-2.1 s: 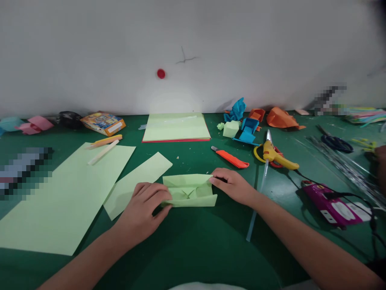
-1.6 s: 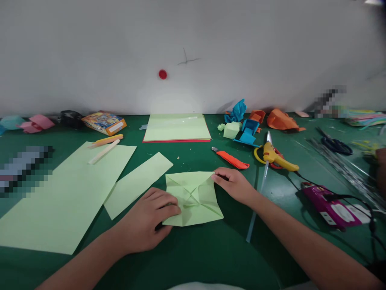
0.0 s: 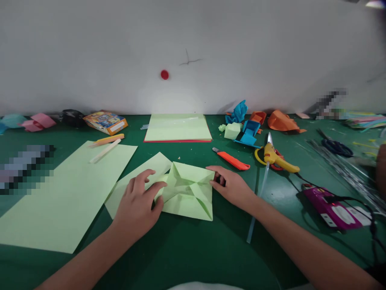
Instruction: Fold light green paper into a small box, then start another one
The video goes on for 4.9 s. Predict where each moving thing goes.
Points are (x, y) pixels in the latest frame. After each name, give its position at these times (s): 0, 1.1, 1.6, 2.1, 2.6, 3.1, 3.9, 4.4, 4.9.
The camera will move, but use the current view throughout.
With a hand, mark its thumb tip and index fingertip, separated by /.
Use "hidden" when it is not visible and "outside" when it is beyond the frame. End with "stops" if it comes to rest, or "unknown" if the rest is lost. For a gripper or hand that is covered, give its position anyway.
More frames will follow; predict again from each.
creased light green origami paper: (187, 190) (186, 192) (186, 194) (188, 194) (192, 197) (194, 196) (193, 191) (194, 188) (196, 187)
left hand: (158, 195)/(164, 187) (169, 204)/(177, 191) (170, 206)/(179, 194) (169, 205)/(179, 192) (174, 219)/(187, 213) (179, 217)/(189, 214) (169, 200)/(178, 190) (169, 204)/(187, 196) (182, 225)/(193, 202)
right hand: (212, 182)/(206, 170) (214, 185)/(195, 179) (206, 194)/(197, 194) (229, 204)/(230, 208) (228, 203)/(223, 204) (210, 227)/(213, 212) (210, 194)/(204, 189) (217, 191)/(214, 190) (217, 189)/(212, 188)

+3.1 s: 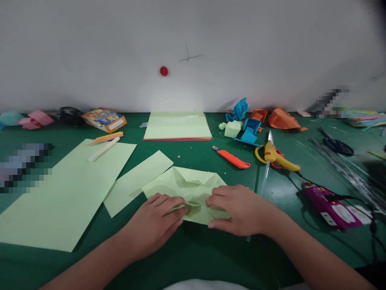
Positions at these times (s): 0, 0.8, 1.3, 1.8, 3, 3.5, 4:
creased light green origami paper: (193, 195) (193, 190) (194, 187) (196, 186) (196, 186) (195, 185) (190, 186)
left hand: (179, 216)/(188, 212) (168, 199)/(177, 188) (168, 202)/(186, 194) (182, 224)/(192, 201) (183, 236)/(191, 202) (167, 219)/(179, 202) (161, 209)/(169, 202)
right hand: (210, 226)/(212, 211) (210, 192)/(203, 188) (217, 190)/(214, 188) (217, 188)/(212, 186) (202, 249)/(192, 204) (226, 220)/(213, 198) (222, 192)/(210, 193)

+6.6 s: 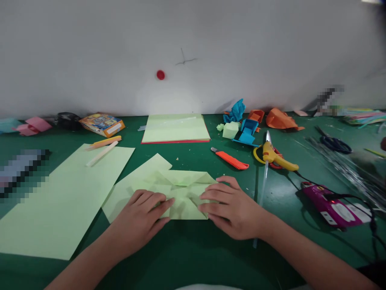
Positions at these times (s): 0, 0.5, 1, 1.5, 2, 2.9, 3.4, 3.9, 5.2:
left hand: (165, 215)/(174, 203) (170, 221)/(177, 207) (169, 227)/(181, 212) (163, 218)/(179, 210) (155, 209)/(177, 201) (168, 216)/(178, 202) (163, 212)/(176, 203) (166, 225)/(185, 207) unknown
right hand: (211, 214)/(200, 211) (202, 223)/(190, 206) (202, 221)/(192, 206) (206, 212)/(197, 207) (208, 199)/(202, 196) (205, 208)/(193, 201) (204, 209)/(193, 202) (198, 222)/(187, 209) (219, 240)/(204, 206)

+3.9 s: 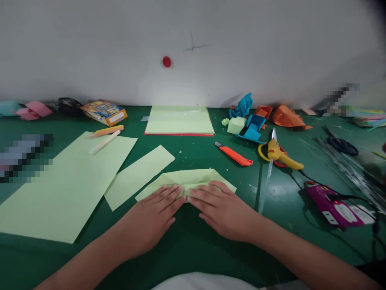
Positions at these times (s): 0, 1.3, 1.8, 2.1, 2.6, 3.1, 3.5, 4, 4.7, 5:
creased light green origami paper: (186, 184) (184, 187) (182, 186) (182, 185) (186, 191) (187, 199) (193, 196) (202, 193) (208, 204) (201, 207)
right hand: (200, 214)/(188, 201) (219, 232)/(206, 199) (215, 211)/(200, 188) (215, 206)/(197, 192) (213, 212)/(198, 202) (186, 174)/(184, 173) (207, 168)/(205, 166) (214, 165)/(208, 164) (210, 173)/(207, 174) (205, 182)/(200, 182)

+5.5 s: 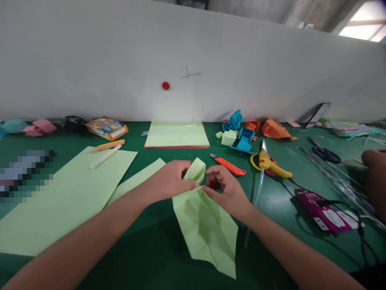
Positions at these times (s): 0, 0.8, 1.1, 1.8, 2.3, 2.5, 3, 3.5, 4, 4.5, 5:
creased light green origami paper: (204, 217) (207, 223) (205, 220) (205, 213) (208, 218) (210, 220) (210, 218) (211, 220) (212, 220) (213, 207) (215, 213)
left hand: (199, 186)/(194, 183) (198, 191)/(193, 160) (192, 188)/(198, 162) (197, 177)/(199, 174) (203, 186)/(208, 183) (199, 190)/(210, 187) (195, 184)/(205, 177) (196, 185)/(200, 181) (197, 186)/(194, 189) (197, 178)/(193, 173) (202, 184)/(201, 187)
right hand: (204, 189)/(207, 176) (205, 187)/(204, 171) (205, 187)/(204, 172) (207, 184)/(201, 184) (206, 186)/(211, 179) (205, 189)/(207, 183) (206, 189)/(204, 184) (208, 186)/(208, 191) (208, 187)/(219, 195) (216, 177)/(221, 185) (212, 181)/(215, 187)

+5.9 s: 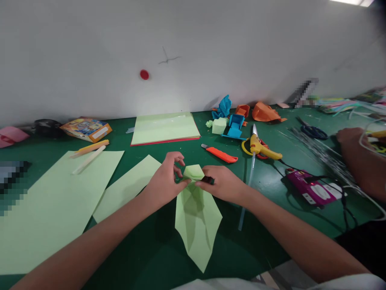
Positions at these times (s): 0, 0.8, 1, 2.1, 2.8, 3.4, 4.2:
creased light green origami paper: (198, 213) (201, 216) (197, 216) (208, 207) (207, 207) (204, 199) (196, 195)
left hand: (187, 180)/(187, 166) (187, 182)/(184, 185) (187, 181)/(184, 185) (187, 179)/(181, 184) (186, 177)/(178, 187) (182, 173)/(172, 183) (180, 173)/(174, 179)
right hand: (197, 183)/(202, 185) (197, 185)/(202, 186) (196, 185)/(200, 186) (200, 176)/(200, 181) (200, 177)/(202, 181) (201, 174)/(194, 170) (192, 199)/(180, 190)

